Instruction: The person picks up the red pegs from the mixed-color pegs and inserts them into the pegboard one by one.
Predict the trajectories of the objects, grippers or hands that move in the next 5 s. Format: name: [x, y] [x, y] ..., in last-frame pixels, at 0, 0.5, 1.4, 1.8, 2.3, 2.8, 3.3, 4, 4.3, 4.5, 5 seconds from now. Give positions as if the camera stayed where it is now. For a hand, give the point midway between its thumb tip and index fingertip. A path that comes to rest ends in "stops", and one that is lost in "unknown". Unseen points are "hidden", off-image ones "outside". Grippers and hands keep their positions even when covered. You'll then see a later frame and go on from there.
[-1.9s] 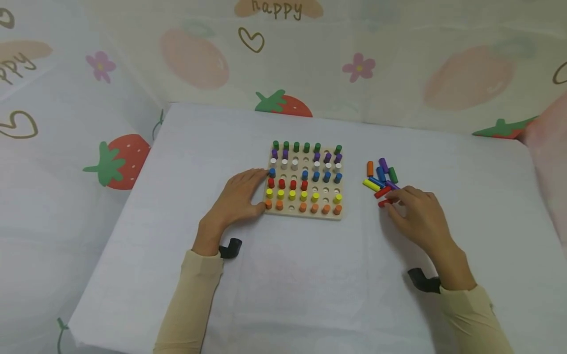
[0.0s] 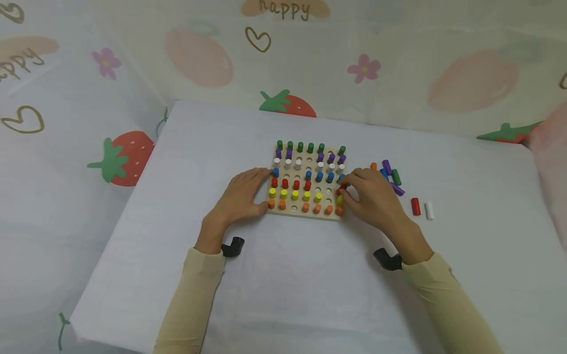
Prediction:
red wooden peg: [342, 188] [325, 188] [319, 184] stops
right hand: [333, 189] [317, 188] [311, 186] [311, 187] [314, 187] [337, 191] [362, 196] [390, 205] [398, 207] [402, 208] [403, 209]

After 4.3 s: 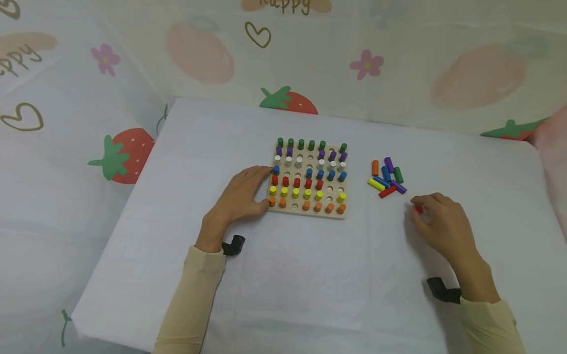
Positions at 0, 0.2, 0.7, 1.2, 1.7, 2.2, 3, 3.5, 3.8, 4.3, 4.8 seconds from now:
red wooden peg: [418, 207] [418, 203] [415, 206] [413, 209] [413, 209] [411, 207] [390, 202] [370, 197] [360, 193] [348, 187] [336, 185]
right hand: [400, 206] [404, 206] [405, 207] [405, 212] [406, 209] [401, 205] [380, 201] [361, 194] [352, 191] [338, 188] [330, 185]

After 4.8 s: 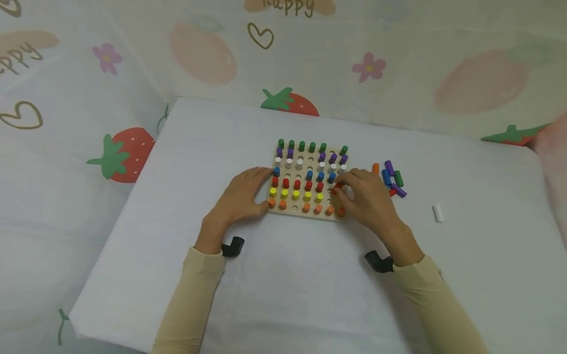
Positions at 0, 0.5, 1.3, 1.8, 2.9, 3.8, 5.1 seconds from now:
red wooden peg: [392, 193] [392, 193] [392, 193] [392, 193] [390, 201] [396, 205] [359, 195]
right hand: [330, 188] [324, 188] [342, 185] [367, 190] [387, 203] [387, 204] [351, 195]

